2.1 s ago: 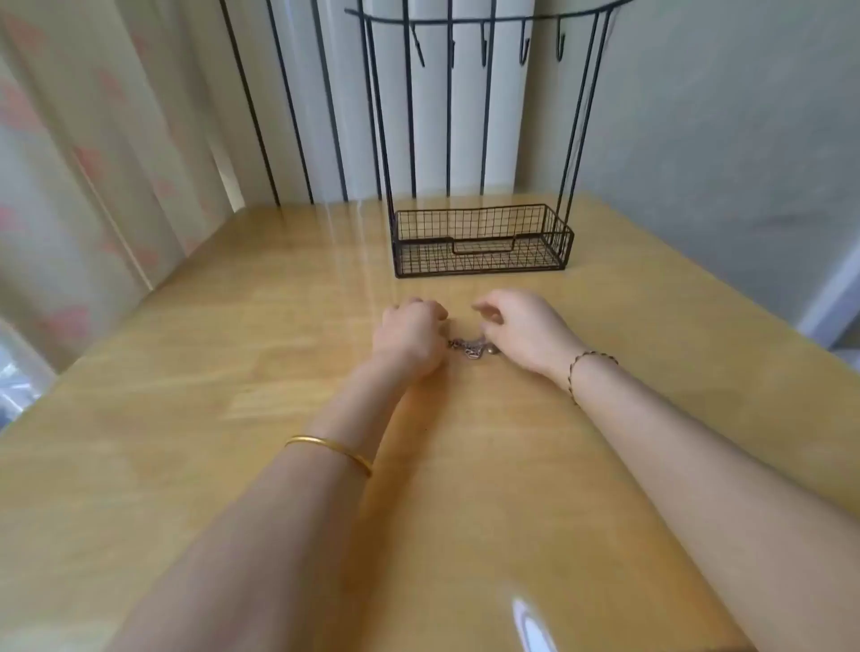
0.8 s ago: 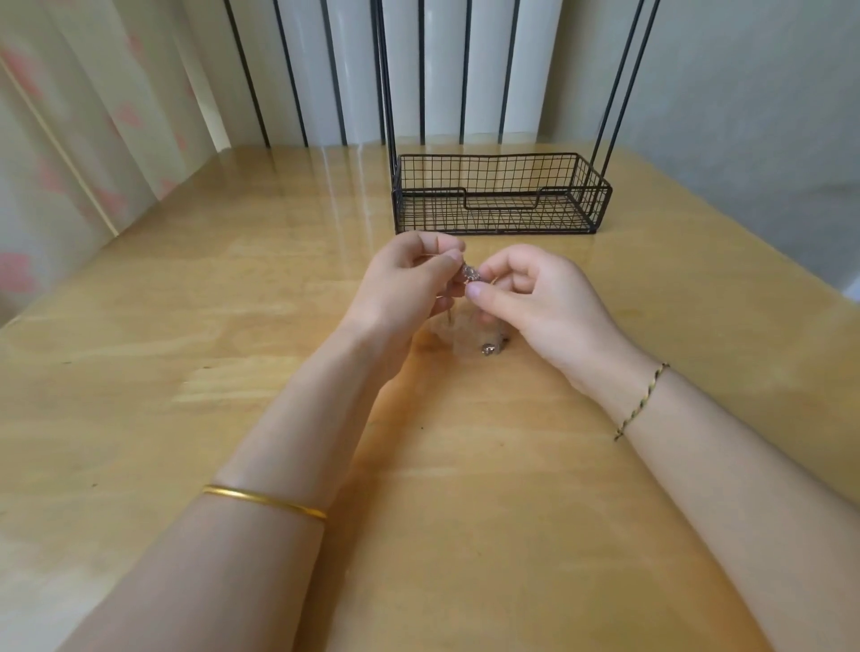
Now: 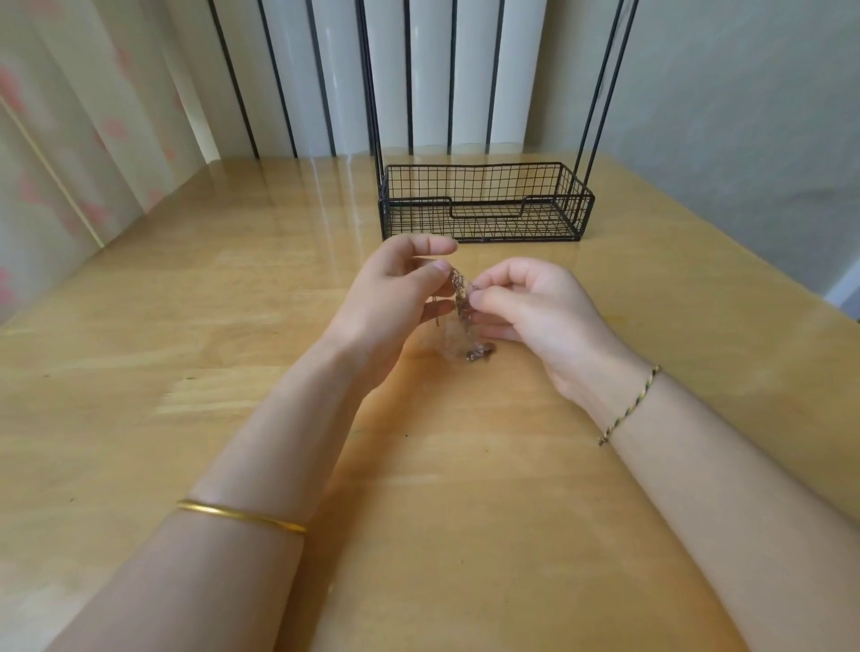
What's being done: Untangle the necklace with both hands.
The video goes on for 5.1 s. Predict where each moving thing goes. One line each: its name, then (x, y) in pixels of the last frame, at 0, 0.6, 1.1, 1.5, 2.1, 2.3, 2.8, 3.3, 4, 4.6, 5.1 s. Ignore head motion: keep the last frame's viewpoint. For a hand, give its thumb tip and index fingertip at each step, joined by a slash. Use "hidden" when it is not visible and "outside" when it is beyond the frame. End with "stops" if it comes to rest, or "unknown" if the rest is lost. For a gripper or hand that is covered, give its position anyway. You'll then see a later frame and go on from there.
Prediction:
tangled silver necklace with pendants: (465, 307) (481, 296) (465, 305) (460, 333) (453, 300) (429, 281) (428, 295) (450, 280) (459, 287) (470, 270) (437, 286)
left hand: (443, 266)/(458, 247) (440, 276)/(456, 261) (428, 273)/(437, 248) (461, 296)/(462, 271) (427, 268)/(424, 275) (407, 244)/(409, 247) (425, 244)/(428, 253) (436, 255)/(437, 255) (457, 265)/(455, 271) (426, 282)/(431, 282) (389, 260)/(394, 249)
right hand: (468, 295)/(465, 291) (527, 250)/(535, 233) (504, 272)/(502, 228) (514, 264)/(509, 213) (527, 258)/(528, 218) (515, 283)/(506, 248) (476, 264)/(472, 271) (508, 259)/(512, 266) (478, 257)/(476, 268) (518, 249)/(515, 265) (475, 297)/(489, 311)

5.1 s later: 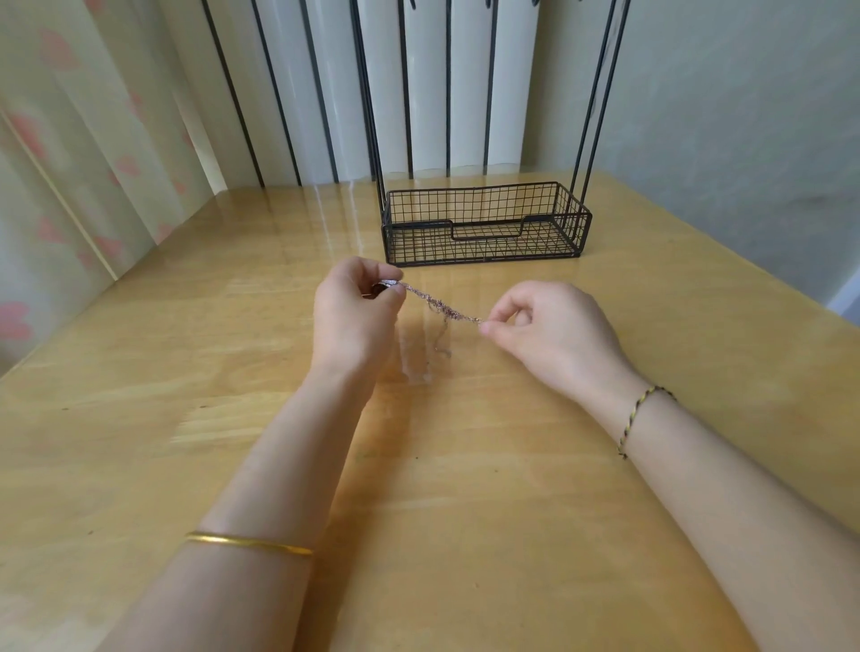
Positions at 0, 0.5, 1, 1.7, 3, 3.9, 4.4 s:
tangled silver necklace with pendants: (442, 308) (473, 287) (466, 287) (444, 310) (486, 324) (469, 321) (457, 322)
left hand: (394, 284)/(399, 274) (413, 300)/(419, 285) (403, 288)/(409, 267) (391, 271)/(403, 246) (483, 299)/(467, 261) (438, 283)/(456, 244) (442, 278)/(452, 249)
right hand: (480, 318)/(494, 331) (537, 270)/(528, 275) (532, 276)/(524, 282) (505, 301)/(497, 304) (482, 272)/(481, 272) (482, 282)/(484, 284) (480, 279)/(483, 280)

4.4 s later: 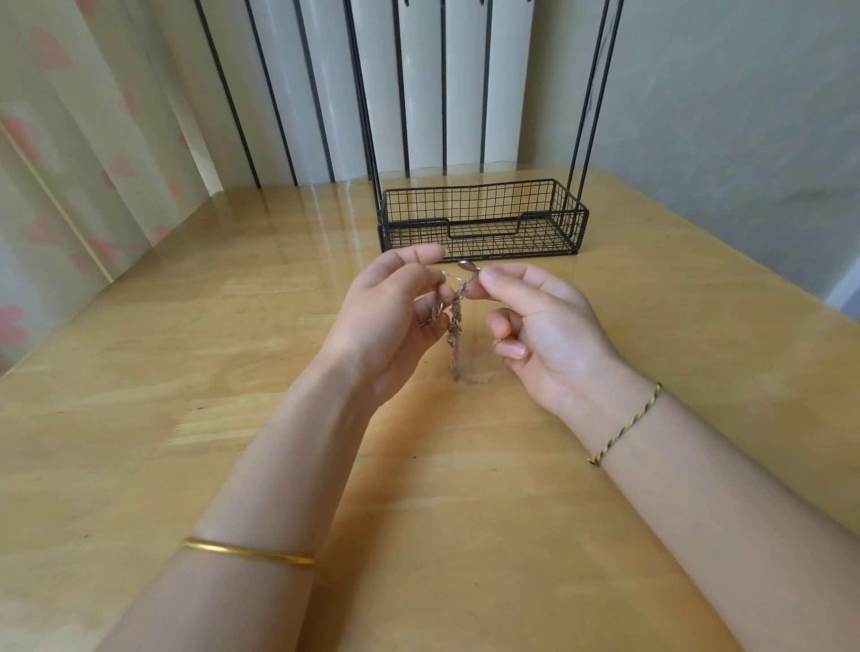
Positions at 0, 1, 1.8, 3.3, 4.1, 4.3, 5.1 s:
tangled silver necklace with pendants: (454, 320) (454, 333) (462, 309) (473, 299) (483, 319) stops
left hand: (438, 276)/(448, 247) (445, 271)/(439, 252) (431, 256)/(428, 242) (468, 286)/(473, 262) (479, 286)/(477, 277) (470, 295)/(475, 286) (467, 273)/(469, 275)
right hand: (476, 277)/(479, 278) (464, 288)/(468, 287) (464, 291)/(451, 301) (501, 239)/(497, 266) (505, 236)/(503, 262) (500, 237)/(503, 265) (493, 266)/(503, 248)

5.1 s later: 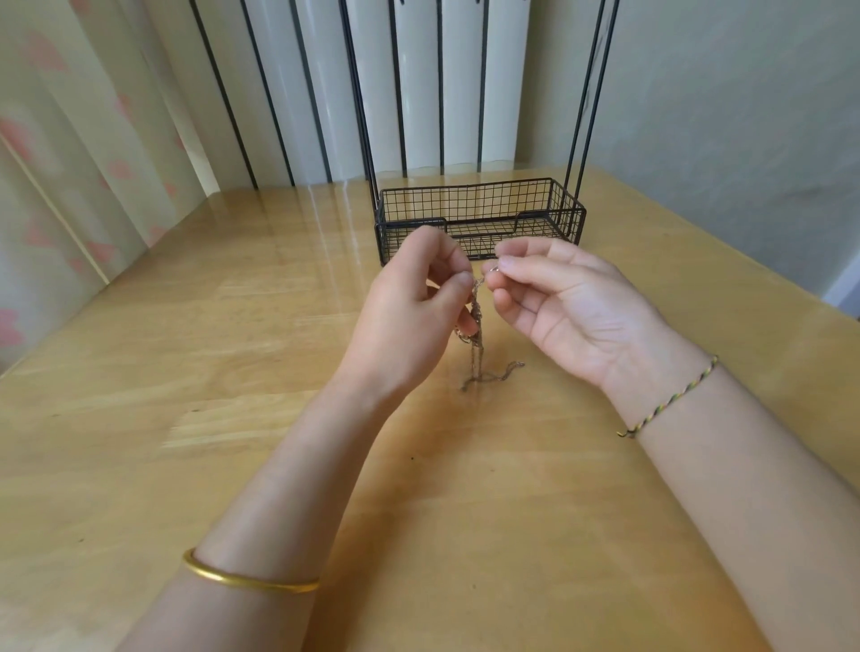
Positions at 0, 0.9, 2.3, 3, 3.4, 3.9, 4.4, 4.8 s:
tangled silver necklace with pendants: (477, 320) (480, 323) (470, 325) (445, 325) (464, 309) (478, 305) (479, 319) (470, 304)
left hand: (464, 273)/(465, 275) (454, 273)/(458, 275) (456, 264)/(460, 269) (435, 269)/(441, 266) (443, 267)/(450, 265) (462, 283)/(466, 289) (480, 283)/(485, 294) (464, 277)/(468, 280)
right hand: (490, 266)/(500, 247) (500, 260)/(490, 244) (472, 270)/(458, 273) (443, 295)/(449, 277) (489, 254)/(491, 259) (498, 245)/(494, 246) (495, 247)/(481, 252) (487, 248)/(460, 268)

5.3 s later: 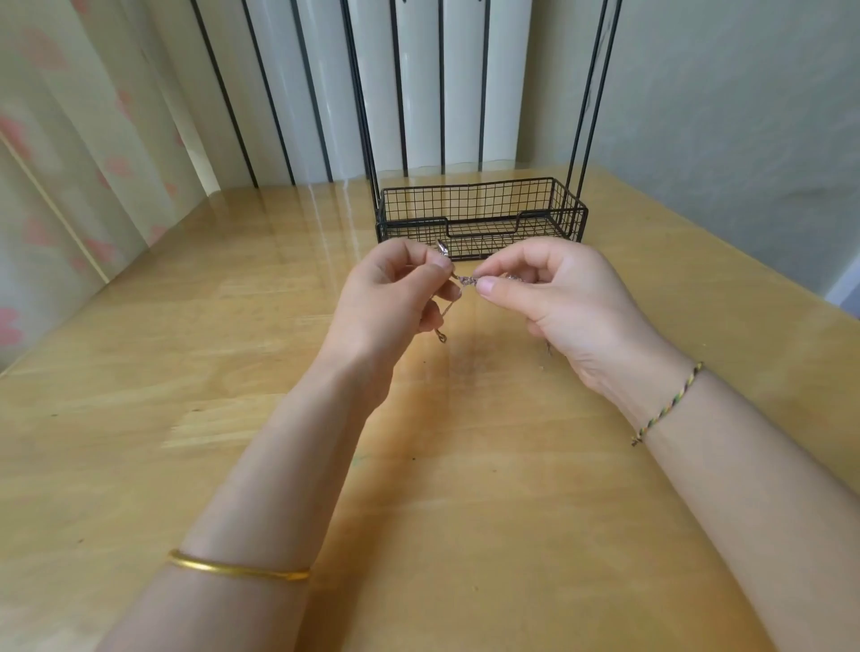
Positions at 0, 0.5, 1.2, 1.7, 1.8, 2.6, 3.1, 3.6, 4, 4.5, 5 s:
tangled silver necklace with pendants: (465, 282) (477, 310) (472, 294) (459, 292) (454, 292) (450, 274) (452, 274) (454, 278) (478, 302) (470, 298) (475, 305)
left hand: (445, 265)/(449, 267) (454, 290)/(456, 271) (455, 282)/(460, 288) (447, 298)/(453, 290) (443, 291)/(449, 285) (424, 264)/(432, 262) (428, 259)/(439, 252) (432, 266)/(441, 262) (461, 301)/(472, 287) (463, 301)/(462, 314) (481, 312)/(470, 325)
right hand: (472, 282)/(472, 274) (479, 277)/(487, 259) (480, 299)/(470, 284) (477, 285)/(474, 258) (479, 286)/(473, 261) (478, 298)/(476, 269) (466, 324)/(461, 303) (471, 323)/(482, 303) (492, 304)/(503, 289) (483, 305)/(491, 291) (490, 299)/(496, 287)

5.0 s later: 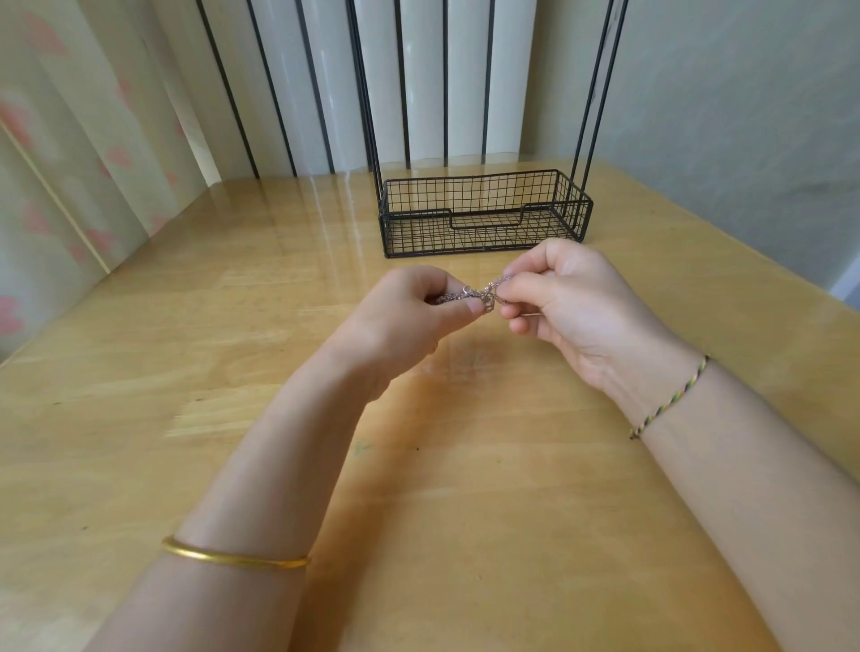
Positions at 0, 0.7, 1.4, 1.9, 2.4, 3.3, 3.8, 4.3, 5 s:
tangled silver necklace with pendants: (480, 296) (480, 308) (475, 296) (477, 307) (488, 303) (426, 283) (421, 266) (418, 257) (405, 235)
left hand: (485, 303)/(474, 316) (491, 313)/(479, 323) (465, 293)/(463, 303) (477, 311)/(470, 317) (485, 300)/(481, 311) (423, 270)/(437, 280) (429, 239)/(438, 259) (412, 253)/(420, 249) (401, 211)/(400, 209)
right hand: (494, 290)/(501, 278) (492, 298)/(497, 279) (475, 307)/(488, 293) (491, 312)/(495, 296) (498, 315)/(511, 295) (497, 316)/(481, 306) (445, 232)/(423, 236) (445, 236)/(448, 239) (446, 226)/(445, 237)

